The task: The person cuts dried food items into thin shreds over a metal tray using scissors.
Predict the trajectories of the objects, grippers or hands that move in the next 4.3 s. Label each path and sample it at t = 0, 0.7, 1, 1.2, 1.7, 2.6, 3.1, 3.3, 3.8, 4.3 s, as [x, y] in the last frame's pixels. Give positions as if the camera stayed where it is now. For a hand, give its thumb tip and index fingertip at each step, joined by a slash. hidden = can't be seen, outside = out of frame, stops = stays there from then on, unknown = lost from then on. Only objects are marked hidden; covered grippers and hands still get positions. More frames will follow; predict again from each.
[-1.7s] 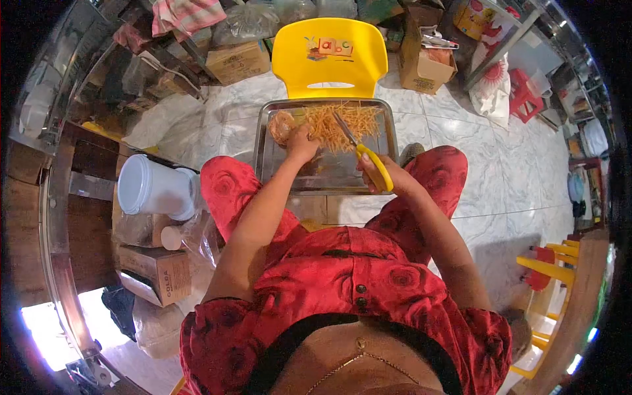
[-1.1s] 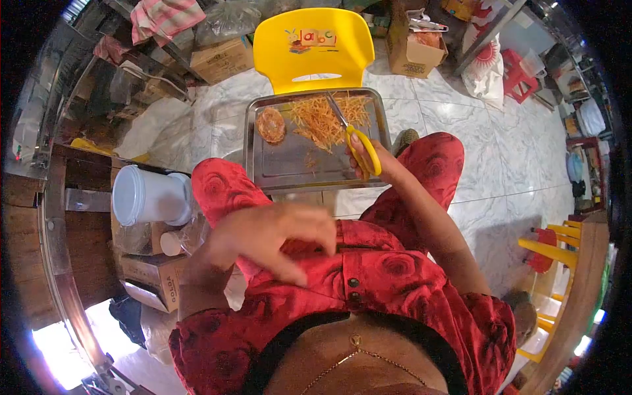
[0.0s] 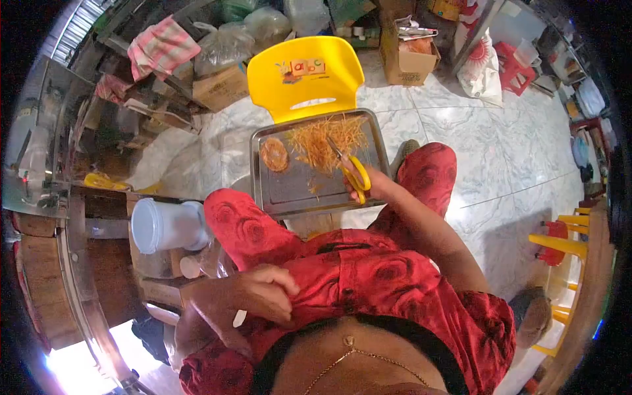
yellow-handled scissors: [350, 165] [359, 160] [362, 159] [366, 155] [363, 155] [360, 154] [360, 152] [362, 147] stops
left hand: [239, 336]/[276, 317] [218, 357]/[263, 328] [236, 367]/[297, 319] [193, 365]/[261, 343] [222, 351]/[267, 317] [193, 394]/[268, 372] [245, 263]/[268, 255] [287, 184]/[286, 171] [301, 160]/[301, 148] [295, 169]/[292, 168]
right hand: [347, 157]/[348, 181] [366, 154]/[359, 177] [367, 154]/[360, 179] [369, 151]/[360, 177] [363, 153]/[359, 176] [360, 152]/[357, 174] [362, 149]/[354, 166] [368, 144]/[358, 166] [362, 142]/[355, 165] [358, 146]/[355, 168]

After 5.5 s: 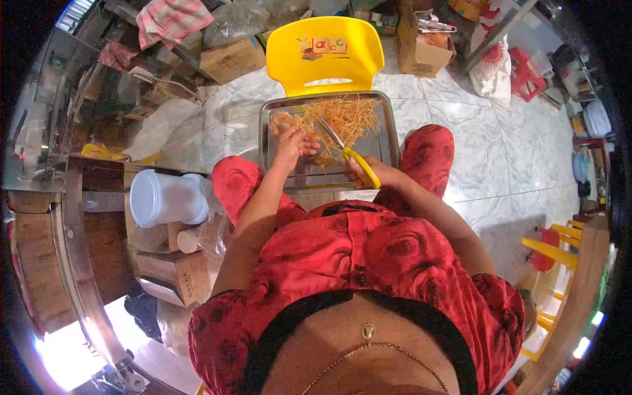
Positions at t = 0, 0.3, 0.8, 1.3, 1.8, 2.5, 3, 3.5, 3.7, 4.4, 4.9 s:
thin orange piece of dried food: [299, 127] [295, 126] [295, 124] [304, 127] [296, 124] [299, 123] [304, 126] [304, 126] [299, 120] [308, 130] [319, 143]
left hand: [303, 128]/[305, 131] [300, 128]/[304, 129] [301, 127]/[305, 131] [307, 131]/[310, 135] [299, 126]/[303, 131] [305, 128]/[308, 133] [309, 131]/[312, 134] [308, 131]/[312, 134] [304, 128]/[307, 132] [310, 131]/[311, 136] [318, 137]/[320, 143]
right hand: [349, 159]/[346, 170] [343, 171]/[342, 172] [342, 172]/[341, 173] [342, 170]/[345, 174] [343, 167]/[344, 167] [341, 170]/[348, 177] stops

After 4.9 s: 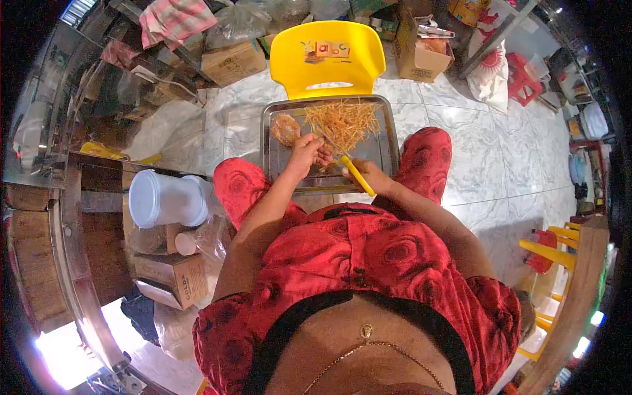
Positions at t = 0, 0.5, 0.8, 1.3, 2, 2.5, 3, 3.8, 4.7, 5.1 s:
thin orange piece of dried food: [322, 145] [327, 149] [313, 131] [298, 125] [301, 124] [303, 125] [307, 127] [306, 132] [323, 143] [322, 144]
left hand: [321, 139]/[323, 145] [327, 144]/[330, 148] [315, 134]/[317, 135] [302, 128]/[304, 130] [308, 129]/[308, 134] [308, 129]/[308, 133] [310, 131]/[310, 135] [307, 130]/[311, 136] [319, 138]/[321, 143] [318, 138]/[320, 144]

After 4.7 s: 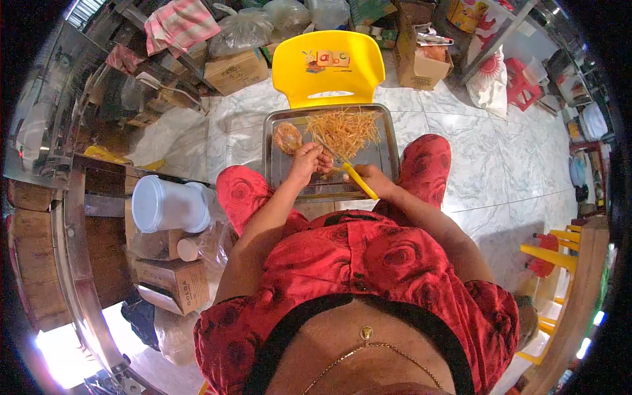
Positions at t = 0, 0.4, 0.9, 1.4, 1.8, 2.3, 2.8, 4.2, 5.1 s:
thin orange piece of dried food: [324, 151] [323, 153] [325, 158] [324, 158] [325, 159] [324, 161] [326, 164] [299, 137] [302, 138]
left hand: [320, 146]/[323, 151] [320, 147]/[322, 152] [319, 149]/[321, 155] [319, 150]/[321, 155] [320, 152]/[324, 158] [320, 154]/[322, 160] [322, 156]/[323, 162] [306, 141]/[309, 144] [308, 143]/[312, 147]

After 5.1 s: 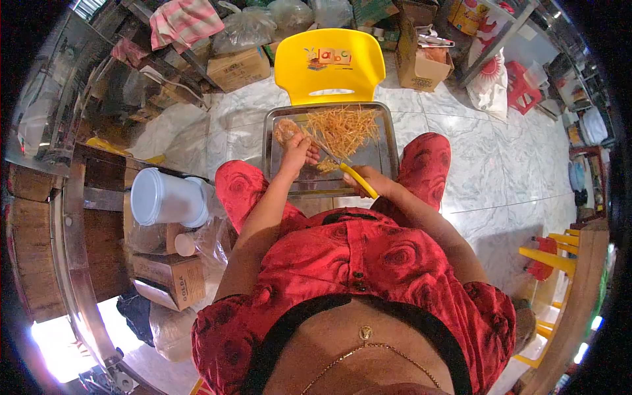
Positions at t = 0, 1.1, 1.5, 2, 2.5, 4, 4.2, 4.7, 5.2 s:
thin orange piece of dried food: [302, 133] [304, 136] [303, 136] [308, 145] [311, 148] [322, 150] [321, 148] [310, 136] [303, 130]
left hand: [308, 138]/[312, 142] [306, 139]/[310, 141] [306, 140]/[311, 142] [310, 150]/[312, 155] [310, 148]/[313, 152] [319, 143]/[324, 148] [318, 142]/[322, 148] [309, 137]/[313, 139] [306, 135]/[310, 136]
right hand: [343, 177]/[350, 184] [344, 181]/[355, 180] [343, 183]/[354, 185] [347, 190]/[360, 186] [347, 194]/[357, 189] [343, 175]/[348, 179] [343, 174]/[346, 179] [349, 163]/[350, 178] [345, 175]/[346, 182]

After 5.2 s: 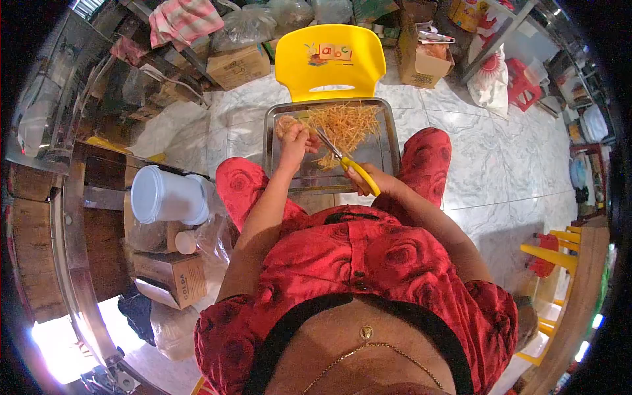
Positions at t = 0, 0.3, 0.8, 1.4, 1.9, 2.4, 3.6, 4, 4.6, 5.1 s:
yellow-handled scissors: [347, 162] [346, 161] [346, 160] [347, 160] [347, 159] [348, 158] [345, 162] [346, 162] [351, 157] [370, 151]
thin orange piece of dried food: [304, 125] [307, 126] [313, 134] [319, 139] [326, 144] [308, 129] [314, 136] [322, 142] [324, 147] [322, 161]
left hand: [307, 130]/[311, 131] [311, 132]/[314, 134] [313, 132]/[316, 136] [318, 137]/[321, 141] [326, 141]/[328, 145] [310, 131]/[313, 134] [314, 133]/[317, 138] [321, 138]/[323, 144] [321, 141]/[323, 143] [316, 156]/[312, 153]
right hand: [346, 170]/[347, 177] [346, 168]/[347, 178] [346, 168]/[352, 179] [346, 169]/[348, 176] [346, 169]/[347, 174] [350, 163]/[349, 177] [345, 171]/[346, 174] [346, 170]/[347, 176] [349, 164]/[350, 173] [365, 147]/[362, 163]

